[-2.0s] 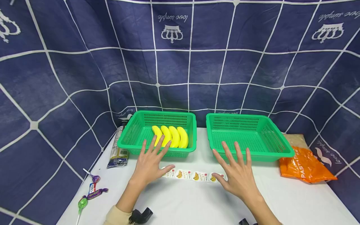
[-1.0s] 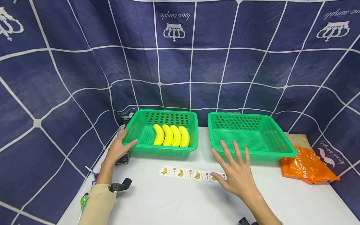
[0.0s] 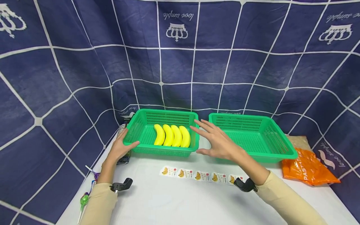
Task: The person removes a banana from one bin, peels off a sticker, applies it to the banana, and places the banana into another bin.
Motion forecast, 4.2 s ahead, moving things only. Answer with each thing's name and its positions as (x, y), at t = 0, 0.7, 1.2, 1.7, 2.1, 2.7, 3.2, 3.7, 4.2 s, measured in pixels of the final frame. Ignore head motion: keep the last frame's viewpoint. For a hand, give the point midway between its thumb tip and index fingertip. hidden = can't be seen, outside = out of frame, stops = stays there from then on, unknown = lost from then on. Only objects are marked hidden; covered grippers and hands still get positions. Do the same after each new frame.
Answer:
right hand: (192, 141) (173, 121) (163, 117) (161, 119) (159, 124) (157, 131) (154, 134) (155, 135) (156, 132)

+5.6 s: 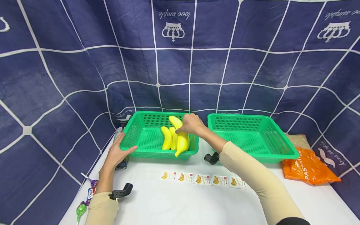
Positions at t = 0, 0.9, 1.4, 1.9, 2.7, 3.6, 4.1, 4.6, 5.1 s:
yellow banana: (182, 136) (205, 182) (212, 203) (211, 208) (211, 209) (211, 209) (211, 213) stops
right hand: (179, 131) (201, 176) (208, 200) (208, 207) (208, 208) (208, 208) (197, 186) (172, 174) (162, 174)

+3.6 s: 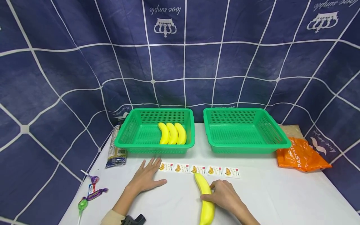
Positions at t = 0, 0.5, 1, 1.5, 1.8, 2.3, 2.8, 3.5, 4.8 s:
right hand: (205, 199) (194, 178) (169, 167) (160, 168) (160, 170) (160, 171) (162, 172) (160, 168) (166, 165)

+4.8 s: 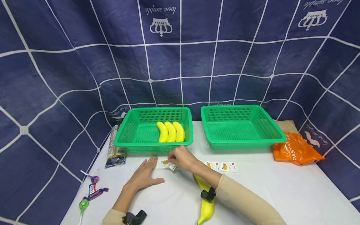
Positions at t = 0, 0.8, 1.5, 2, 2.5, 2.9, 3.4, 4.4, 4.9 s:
white sticker with banana picture: (169, 164) (177, 162) (184, 160) (199, 157) (207, 178) (206, 187) stops
left hand: (157, 171) (168, 174) (197, 190) (198, 190) (198, 190) (198, 191) (198, 191) (199, 182) (200, 184)
right hand: (166, 162) (174, 159) (182, 157) (198, 155) (207, 174) (206, 184) stops

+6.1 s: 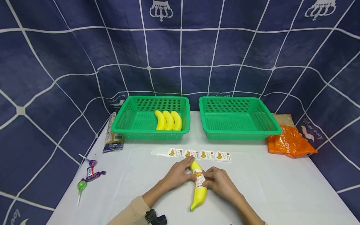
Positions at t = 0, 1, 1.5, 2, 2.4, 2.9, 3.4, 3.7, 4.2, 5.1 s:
yellow banana: (200, 184) (200, 184) (200, 184) (200, 183) (200, 183) (200, 183) (200, 185) (201, 185) (202, 186) (238, 164)
white sticker with banana picture: (199, 178) (199, 178) (199, 177) (199, 177) (200, 177) (199, 177) (200, 178) (201, 179) (202, 177) (237, 158)
left hand: (195, 169) (193, 178) unknown
right hand: (200, 180) (200, 181) (196, 174) (196, 176) (197, 176) (197, 176) (196, 177) (195, 178) (197, 179) (234, 157)

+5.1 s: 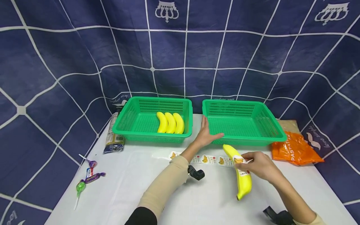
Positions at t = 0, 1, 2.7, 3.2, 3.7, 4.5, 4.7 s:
yellow banana: (242, 171) (263, 123) hidden hidden (257, 127) stops
white sticker with banana picture: (241, 164) (260, 119) hidden hidden (257, 126) stops
right hand: (238, 163) (259, 118) unknown

